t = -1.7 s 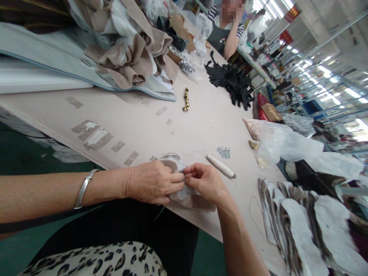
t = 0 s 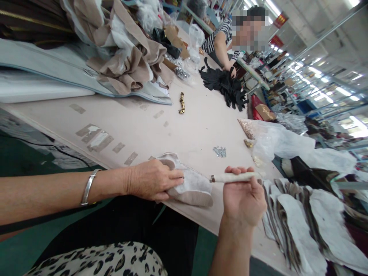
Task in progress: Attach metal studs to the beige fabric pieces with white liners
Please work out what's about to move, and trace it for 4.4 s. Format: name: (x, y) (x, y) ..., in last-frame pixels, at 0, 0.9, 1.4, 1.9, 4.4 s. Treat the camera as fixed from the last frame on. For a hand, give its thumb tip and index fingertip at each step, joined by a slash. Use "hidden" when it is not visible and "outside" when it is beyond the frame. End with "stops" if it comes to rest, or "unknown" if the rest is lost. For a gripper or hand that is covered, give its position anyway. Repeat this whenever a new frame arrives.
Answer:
beige fabric piece with white liner: (187, 185) (181, 179) (178, 184) (177, 183) hidden
white-handled hand tool: (233, 178) (206, 179) (193, 168) (195, 170) (235, 175)
left hand: (168, 193)/(180, 182) (168, 192)/(176, 186) (169, 192)/(174, 184) (169, 194)/(173, 186) (179, 165)/(189, 149)
right hand: (252, 174)/(250, 173) (209, 168)/(209, 191) (188, 147)/(193, 172) (196, 150)/(201, 175) unknown

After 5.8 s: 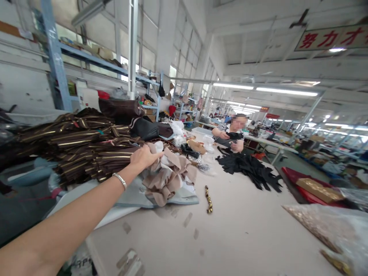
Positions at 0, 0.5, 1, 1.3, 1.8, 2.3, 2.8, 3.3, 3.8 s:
beige fabric piece with white liner: (155, 150) (173, 199) outside outside outside outside outside outside outside

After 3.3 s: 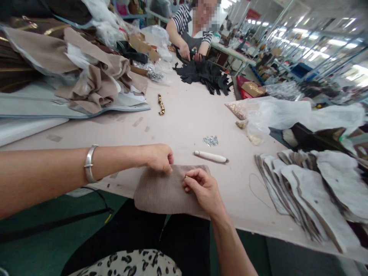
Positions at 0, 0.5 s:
left hand: (171, 173)/(171, 168) (179, 184)/(177, 182)

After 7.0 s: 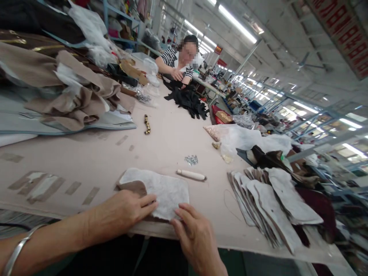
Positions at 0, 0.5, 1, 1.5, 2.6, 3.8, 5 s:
white-handled hand tool: (191, 175) (191, 175) (191, 175) (191, 175) (191, 175) (174, 192) (150, 196)
beige fabric piece with white liner: (156, 193) (156, 192) (155, 194) (157, 191) (154, 196) (152, 192) (147, 191)
small silver washer: hidden hidden hidden (188, 159) (153, 192) hidden hidden
left hand: (143, 205)/(155, 206) (146, 213)/(156, 207) (146, 215)/(157, 205) (148, 215)/(156, 205) (149, 218)/(152, 208) (150, 216)/(152, 209) (150, 217)/(147, 213)
right hand: (177, 219)/(173, 212) (193, 165)/(191, 160) (193, 164)/(188, 157) (192, 162)/(186, 158) (161, 193)/(147, 190) (187, 171)/(190, 190) (142, 183)/(155, 202)

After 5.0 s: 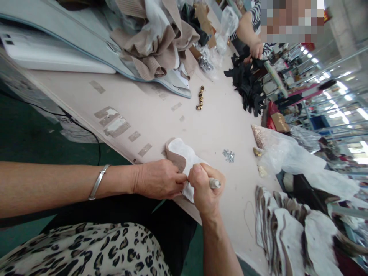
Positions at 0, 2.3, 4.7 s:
white-handled hand tool: (204, 182) (228, 182) (232, 187)
left hand: (181, 190)/(179, 185) (200, 184)/(203, 148) outside
right hand: (197, 163)/(202, 188) (238, 198)/(236, 188) unknown

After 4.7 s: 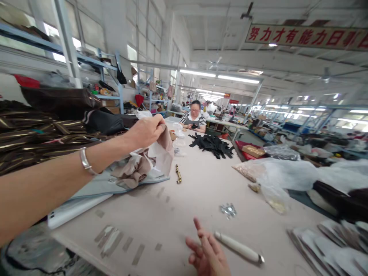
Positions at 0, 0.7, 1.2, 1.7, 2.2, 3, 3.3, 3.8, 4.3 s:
beige fabric piece with white liner: (162, 150) (187, 205) (177, 217) (192, 249) (195, 227) (193, 253) (193, 254) (188, 260) (190, 256)
left hand: (162, 126)/(163, 127) (189, 177)/(189, 183) (163, 178)/(167, 181) (180, 246)/(178, 225) (168, 199)/(179, 197) (174, 260)/(175, 265) (171, 268)/(171, 270) (180, 242)/(181, 221) (185, 248)/(185, 245)

